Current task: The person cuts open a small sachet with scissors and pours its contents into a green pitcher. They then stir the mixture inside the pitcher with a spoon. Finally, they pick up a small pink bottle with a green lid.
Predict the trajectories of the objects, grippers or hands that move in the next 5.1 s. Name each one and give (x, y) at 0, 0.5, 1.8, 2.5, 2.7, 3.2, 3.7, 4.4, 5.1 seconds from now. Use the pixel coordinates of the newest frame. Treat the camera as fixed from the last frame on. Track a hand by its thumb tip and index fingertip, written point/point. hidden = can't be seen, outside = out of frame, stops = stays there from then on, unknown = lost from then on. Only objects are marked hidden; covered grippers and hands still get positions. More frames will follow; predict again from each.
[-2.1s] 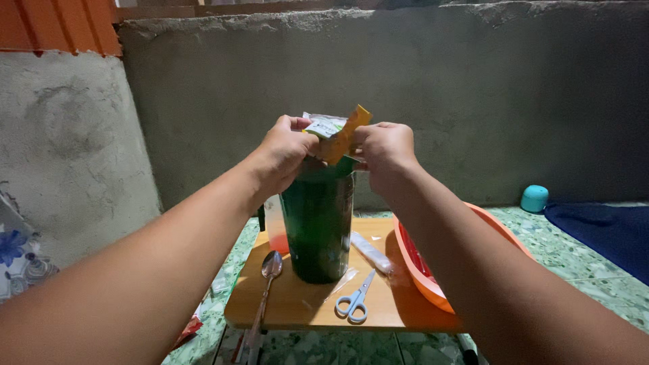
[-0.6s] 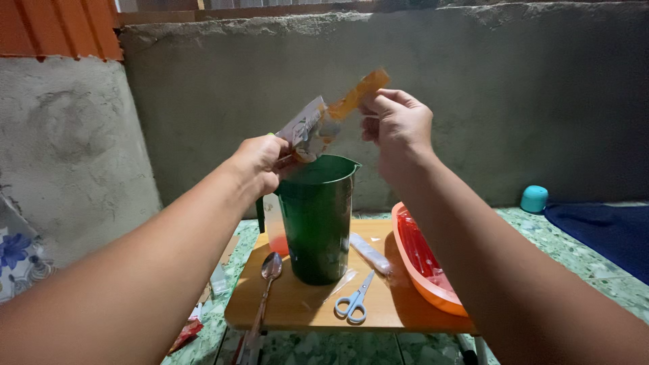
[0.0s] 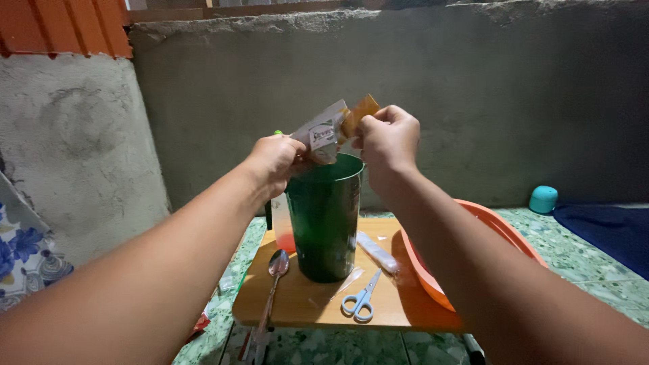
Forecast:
yellow and silver sachet: (327, 132) (330, 131) (324, 129) (321, 126) (318, 116) (200, 139) (181, 266) (206, 282) (206, 282)
metal spoon: (273, 288) (273, 288) (273, 288) (273, 288) (273, 288) (273, 288) (273, 288) (283, 268) (218, 276)
green plastic pitcher: (324, 219) (324, 219) (324, 219) (324, 219) (324, 219) (324, 219) (309, 206) (323, 212) (324, 216)
left hand: (303, 146)/(305, 143) (307, 146)/(312, 138) (298, 140)/(307, 130) (307, 136)/(320, 140) (305, 135)/(321, 139) (188, 165)/(194, 165) (171, 278)/(175, 280) (283, 283)/(272, 281) (221, 280)/(218, 290)
right hand: (364, 122)/(364, 122) (377, 115)/(370, 115) (353, 102)/(347, 92) (338, 104)/(343, 107) (344, 71)/(338, 77) (319, 141)/(337, 133) (324, 155)/(342, 136) (329, 162)/(357, 135) (317, 172)/(348, 144)

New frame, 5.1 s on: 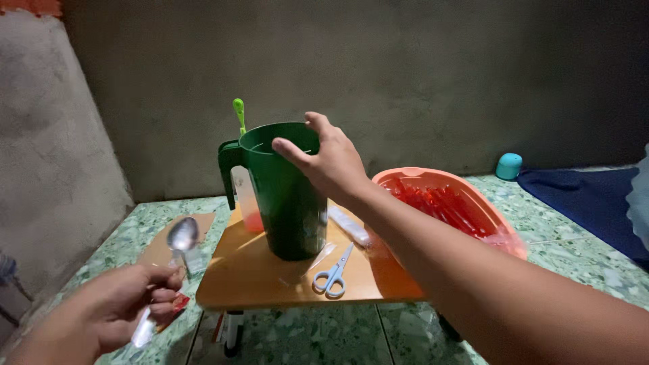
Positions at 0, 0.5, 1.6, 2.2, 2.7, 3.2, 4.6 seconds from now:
metal spoon: (170, 266) (167, 271) (155, 135) hidden hidden hidden hidden
green plastic pitcher: (288, 193) (274, 195) (277, 195) (283, 198) stops
left hand: (177, 269)/(173, 280) (190, 274)/(176, 294) (135, 158)/(145, 170) (280, 149)/(270, 153) (273, 152)/(267, 152) (274, 157)/(264, 150) (280, 145)/(275, 142)
right hand: (277, 143)/(312, 112) (262, 167)/(290, 130) (269, 174)/(316, 101) (269, 174)/(324, 116) stops

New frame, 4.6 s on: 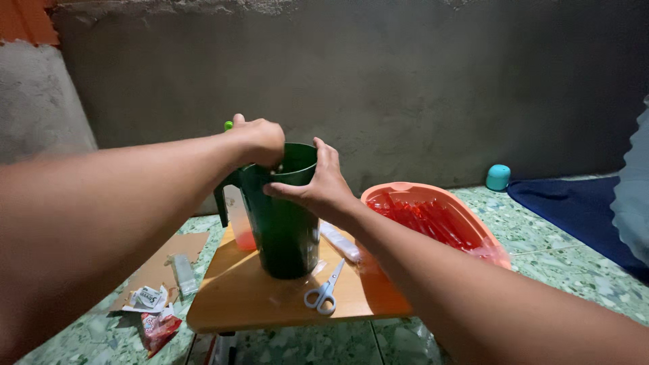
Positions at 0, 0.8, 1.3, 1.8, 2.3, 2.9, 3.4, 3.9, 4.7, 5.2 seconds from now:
left hand: (279, 164)/(274, 162) (286, 170)/(285, 169) (276, 168)/(277, 167) (280, 176)/(274, 174) (285, 172)/(281, 171) (278, 179)/(274, 179) (268, 176)/(266, 178) (288, 179)/(283, 179) (288, 177)/(284, 174) (284, 175)/(277, 170)
right hand: (267, 194)/(319, 137) (264, 194)/(305, 135) (265, 193)/(306, 136) (266, 193)/(308, 134) (268, 192)/(310, 134) (267, 193)/(311, 135) (266, 194)/(310, 134) (270, 194)/(313, 135) (264, 193)/(308, 134) (265, 193)/(307, 134)

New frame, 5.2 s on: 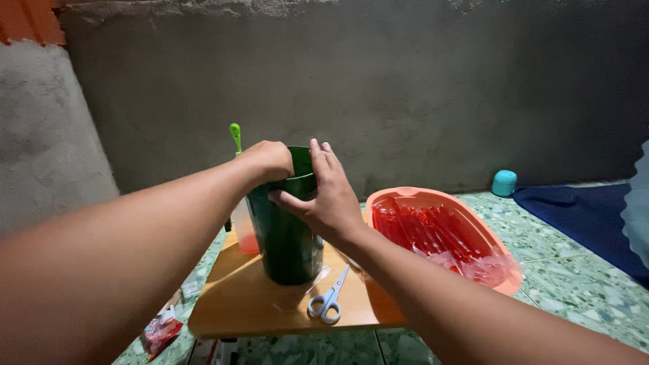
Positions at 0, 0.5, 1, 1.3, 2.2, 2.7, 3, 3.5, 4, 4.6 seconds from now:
left hand: (290, 178)/(284, 173) (290, 180)/(286, 175) (299, 189)/(299, 188) (292, 182)/(283, 177) (280, 169)/(271, 163) (289, 174)/(280, 172) (292, 177)/(281, 174) (283, 175)/(276, 173) (284, 173)/(278, 170) (280, 179)/(277, 180)

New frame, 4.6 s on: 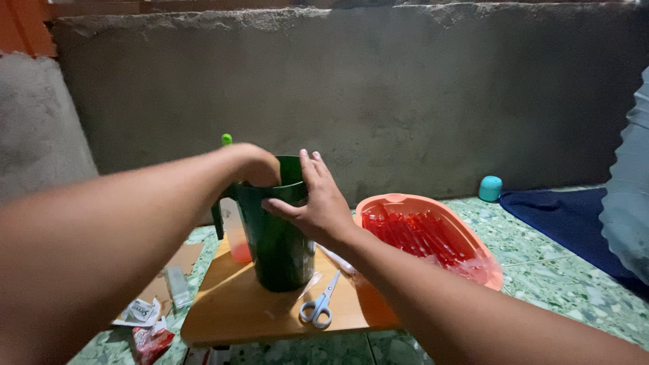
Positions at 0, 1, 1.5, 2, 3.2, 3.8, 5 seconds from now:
left hand: (271, 187)/(268, 188) (290, 186)/(286, 188) (285, 184)/(278, 184) (286, 184)/(278, 183) (300, 188)/(290, 192) (293, 184)/(282, 188) (288, 182)/(275, 187)

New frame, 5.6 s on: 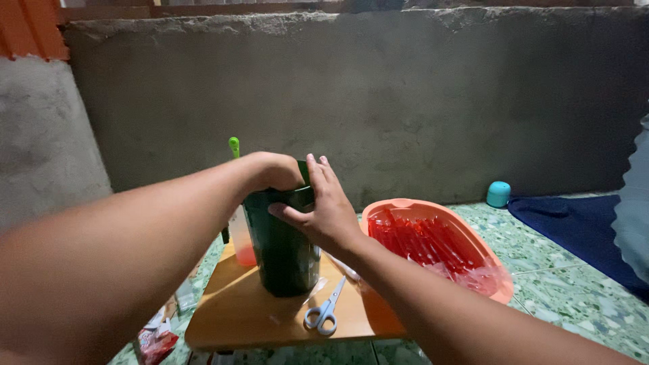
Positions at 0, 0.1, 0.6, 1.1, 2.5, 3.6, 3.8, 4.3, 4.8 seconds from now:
left hand: (302, 186)/(290, 194) (296, 191)/(282, 198) (282, 166)/(272, 176) (275, 175)/(264, 173) (281, 188)/(287, 187) (299, 172)/(293, 167) (282, 180)/(270, 179) (285, 188)/(274, 187) (281, 190)/(275, 191)
right hand: (272, 209)/(312, 152) (273, 209)/(311, 152) (272, 211)/(311, 155) (273, 213)/(312, 157) (272, 212)/(312, 156) (271, 211)/(309, 155) (271, 211)/(310, 155) (273, 210)/(311, 156) (273, 205)/(304, 179)

